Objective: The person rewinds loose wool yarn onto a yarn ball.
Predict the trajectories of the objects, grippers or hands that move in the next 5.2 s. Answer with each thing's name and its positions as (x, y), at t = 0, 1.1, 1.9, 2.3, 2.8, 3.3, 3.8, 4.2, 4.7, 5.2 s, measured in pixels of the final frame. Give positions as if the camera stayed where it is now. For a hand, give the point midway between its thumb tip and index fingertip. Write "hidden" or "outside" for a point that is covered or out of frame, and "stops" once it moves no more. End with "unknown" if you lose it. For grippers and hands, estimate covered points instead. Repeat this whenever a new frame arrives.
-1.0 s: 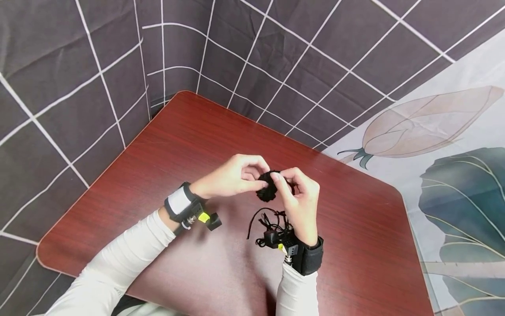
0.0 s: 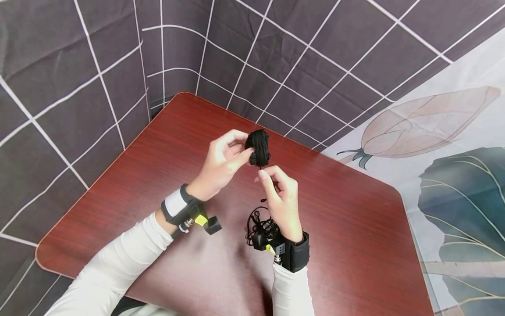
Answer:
black yarn ball with loose strand: (258, 147) (266, 172) (268, 178) (267, 195) (260, 153) (264, 167) (266, 197) (265, 167) (260, 156) (269, 195)
left hand: (257, 146) (268, 168) (270, 174) (269, 189) (260, 151) (264, 165) (269, 192) (266, 163) (261, 155) (271, 190)
right hand: (262, 176) (278, 173) (283, 175) (287, 176) (269, 178) (267, 183) (288, 175) (274, 175) (266, 181) (290, 175)

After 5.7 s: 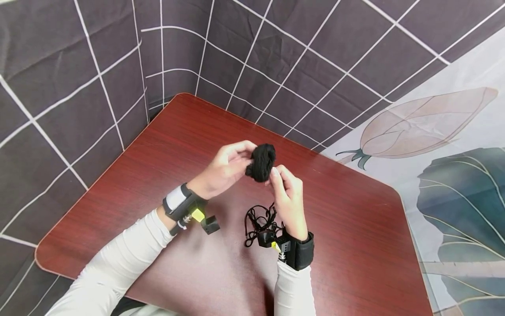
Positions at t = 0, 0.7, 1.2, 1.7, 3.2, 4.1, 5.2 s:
black yarn ball with loose strand: (261, 162) (266, 171) (267, 198) (262, 180) (266, 170) (265, 174) (267, 193)
left hand: (263, 160) (268, 169) (269, 195) (265, 173) (266, 165) (266, 172) (268, 189)
right hand: (273, 177) (281, 179) (284, 179) (274, 177) (277, 177) (270, 183) (288, 177)

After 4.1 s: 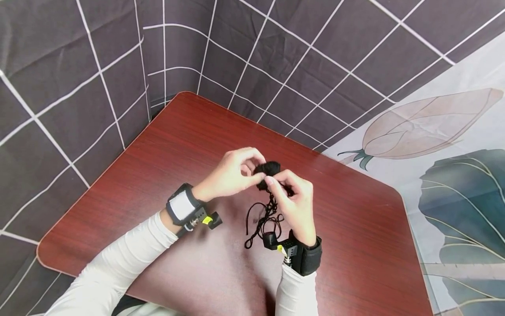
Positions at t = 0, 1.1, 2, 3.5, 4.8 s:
black yarn ball with loose strand: (267, 174) (269, 193) (263, 159) (272, 191) (270, 195)
left hand: (268, 171) (270, 189) (263, 157) (271, 185) (270, 191)
right hand: (272, 183) (290, 177) (273, 180) (291, 172) (289, 177)

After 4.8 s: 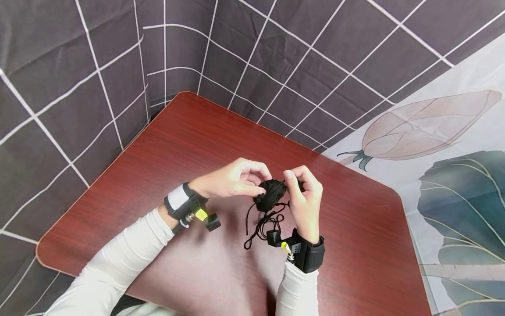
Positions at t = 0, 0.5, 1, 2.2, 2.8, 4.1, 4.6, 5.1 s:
black yarn ball with loose strand: (270, 195) (267, 165) (261, 155) (262, 153) (266, 166) (256, 143) (267, 179) (267, 190)
left hand: (270, 191) (268, 162) (261, 153) (262, 151) (266, 163) (255, 142) (267, 175) (269, 182)
right hand: (289, 177) (276, 176) (269, 179) (272, 179) (279, 183) (261, 180) (288, 178) (283, 174)

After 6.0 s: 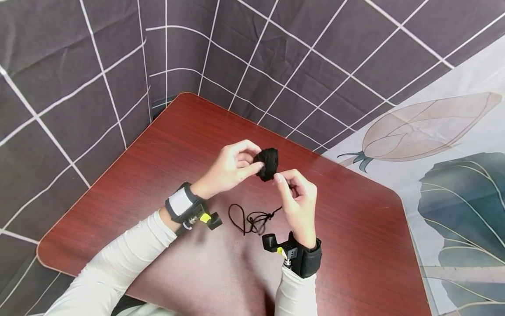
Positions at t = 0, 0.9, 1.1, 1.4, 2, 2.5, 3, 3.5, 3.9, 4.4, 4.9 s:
black yarn ball with loose strand: (267, 164) (268, 170) (265, 154) (259, 148) (271, 193) (270, 192) (255, 143) (256, 147) (267, 187) (268, 195) (263, 154)
left hand: (266, 161) (268, 165) (263, 152) (257, 147) (272, 188) (271, 186) (255, 142) (256, 146) (268, 183) (270, 188) (262, 152)
right hand: (278, 179) (273, 174) (268, 177) (267, 180) (297, 177) (277, 175) (252, 195) (282, 203) (303, 180) (280, 174) (266, 180)

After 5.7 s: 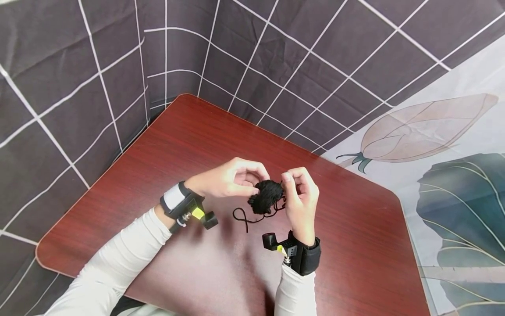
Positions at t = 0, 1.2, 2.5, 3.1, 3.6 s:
black yarn ball with loose strand: (266, 196) (267, 193) (268, 198) (265, 157) (268, 184)
left hand: (267, 190) (268, 188) (269, 192) (263, 155) (268, 178)
right hand: (287, 176) (285, 179) (288, 178) (268, 181) (285, 177)

